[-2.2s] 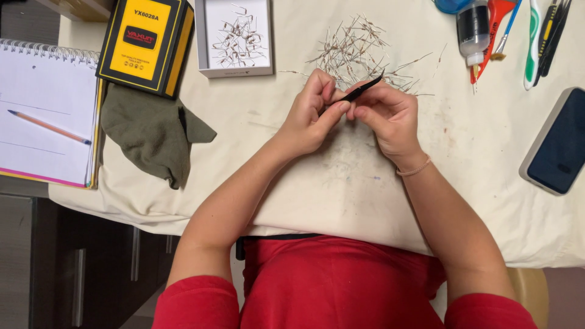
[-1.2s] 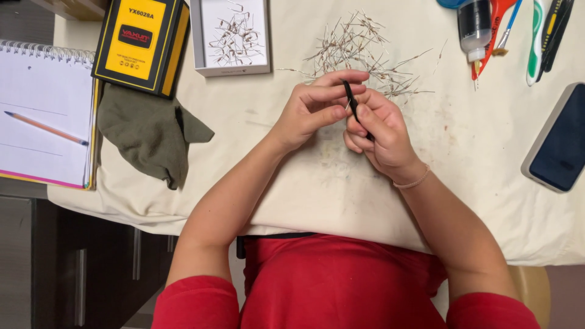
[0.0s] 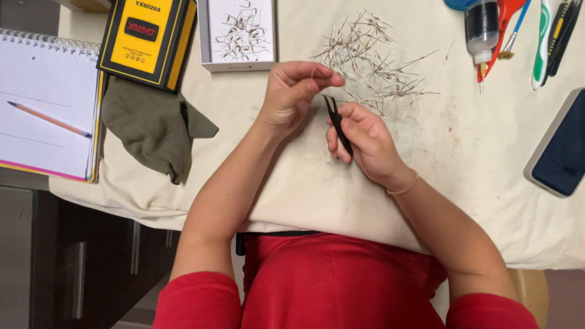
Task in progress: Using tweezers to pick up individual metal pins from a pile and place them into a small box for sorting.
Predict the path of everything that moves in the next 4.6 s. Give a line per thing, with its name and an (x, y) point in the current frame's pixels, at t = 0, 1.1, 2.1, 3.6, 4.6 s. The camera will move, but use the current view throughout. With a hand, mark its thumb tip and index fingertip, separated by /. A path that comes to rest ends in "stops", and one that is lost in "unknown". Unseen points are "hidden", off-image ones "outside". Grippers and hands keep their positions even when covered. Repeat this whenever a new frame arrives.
black curved tweezers: (338, 125) (344, 107) (325, 65) (340, 91) (353, 82)
thin metal pin: hidden hidden (356, 102) (358, 98) (385, 73)
left hand: (320, 83)/(331, 70) (248, 25)/outside (331, 62)/(338, 57) (356, 94)/(357, 87) (351, 91)/(362, 72)
right hand: (344, 120)/(331, 117) (341, 115)/(348, 106) (378, 78)/(376, 80) (359, 94)/(370, 95) (390, 74)/(391, 76)

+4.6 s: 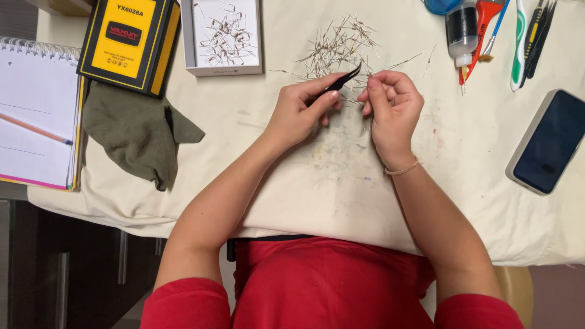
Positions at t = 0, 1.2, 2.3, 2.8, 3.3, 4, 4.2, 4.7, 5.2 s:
black curved tweezers: (336, 85) (332, 90) (344, 103) (342, 103) (346, 106) (331, 93) (337, 95) (344, 101) (339, 110)
thin metal pin: (367, 76) (357, 85) (365, 99) (363, 101) (354, 106) (339, 98) (339, 94) (333, 87) (339, 87)
left hand: (335, 94)/(345, 76) (334, 93)/(342, 86) (341, 108)/(349, 101) (340, 108)/(348, 99) (341, 112)/(351, 102) (332, 93)/(338, 82) (337, 98)/(344, 91) (336, 95)/(335, 79) (332, 88)/(334, 83)
right hand: (372, 77)/(373, 79) (355, 91)/(354, 86) (354, 112)/(358, 86) (347, 121)/(347, 93) (344, 116)/(349, 94) (342, 104)/(343, 93) (340, 106)/(329, 102) (346, 107)/(334, 118) (339, 114)/(326, 119)

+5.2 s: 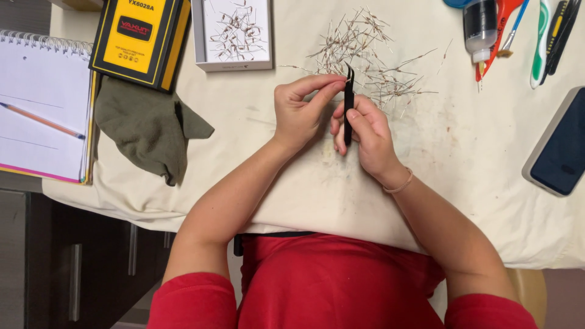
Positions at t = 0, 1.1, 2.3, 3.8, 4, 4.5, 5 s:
black curved tweezers: (348, 105) (352, 112) (333, 133) (329, 65) (315, 58) (303, 48) (326, 68)
pile of thin metal pins: (364, 55) (364, 55) (364, 55) (357, 48) (356, 48) (353, 62) (353, 62)
thin metal pin: (348, 81) (343, 85) (323, 95) hidden hidden hidden hidden
thin metal pin: hidden hidden hidden hidden hidden (381, 47) (359, 76)
left hand: (341, 83)/(343, 78) (329, 76)/(358, 80) (318, 88)/(334, 86) (333, 56)/(339, 71) (319, 49)/(330, 58) (302, 44)/(317, 54) (335, 69)/(343, 72)
right hand: (348, 109)/(335, 115) (355, 108)/(345, 121) (334, 127)/(321, 133) (336, 91)/(358, 49) (357, 73)/(354, 65) (389, 49)/(378, 48) (365, 76)/(376, 72)

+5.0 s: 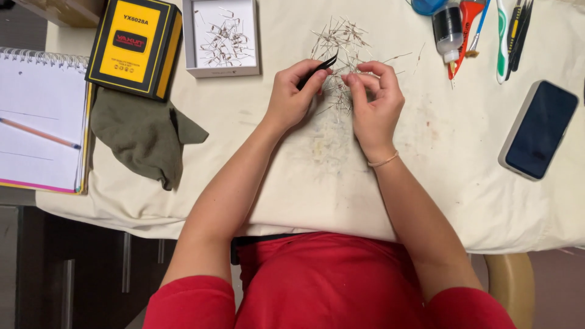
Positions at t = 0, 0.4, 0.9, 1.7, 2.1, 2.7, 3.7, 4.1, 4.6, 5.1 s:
black curved tweezers: (315, 71) (327, 83) (327, 84) (330, 94) (336, 99) (340, 99) (342, 105) (344, 103) (271, 67) (246, 58)
thin metal pin: (346, 76) (354, 72) (352, 77) (350, 86) (357, 89) (359, 90) (363, 97) (364, 90) (257, 27) (217, 38)
left hand: (323, 71)/(331, 74) (330, 82)/(338, 76) (331, 85)/(340, 79) (332, 96)/(335, 108) (338, 101)/(342, 114) (340, 103)/(350, 99) (345, 107)/(348, 120) (346, 108)/(354, 112) (271, 55)/(277, 57) (235, 49)/(240, 49)
right hand: (352, 76)/(361, 71) (359, 75)/(359, 73) (351, 79)/(353, 76) (349, 93)/(353, 74) (356, 101)/(353, 76) (350, 101)/(353, 82) (355, 112)/(353, 84) (353, 108)/(354, 86) (351, 76)/(349, 68) (355, 79)/(347, 77)

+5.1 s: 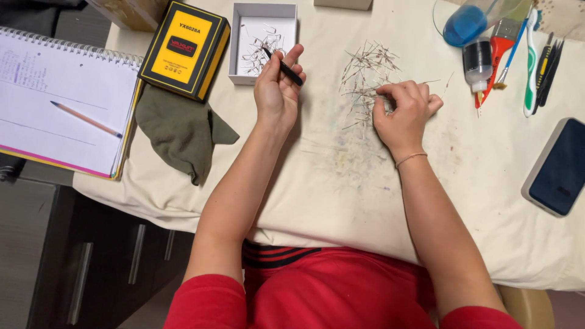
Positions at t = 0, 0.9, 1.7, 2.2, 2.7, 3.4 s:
black curved tweezers: (283, 67) (284, 67) (334, 86) (352, 98) (354, 100) (361, 107)
thin metal pin: hidden (381, 89) (363, 92) (376, 84) (372, 89) (376, 98)
left hand: (275, 57)/(279, 57) (274, 57)/(282, 55) (352, 87)/(352, 86) (362, 101)/(359, 111) (357, 105)/(365, 105) (360, 110)/(364, 122)
right hand: (383, 98)/(376, 96) (386, 88)/(385, 94) (372, 92)/(370, 96) (380, 88)/(380, 89) (372, 92)/(372, 93) (383, 104)/(371, 87)

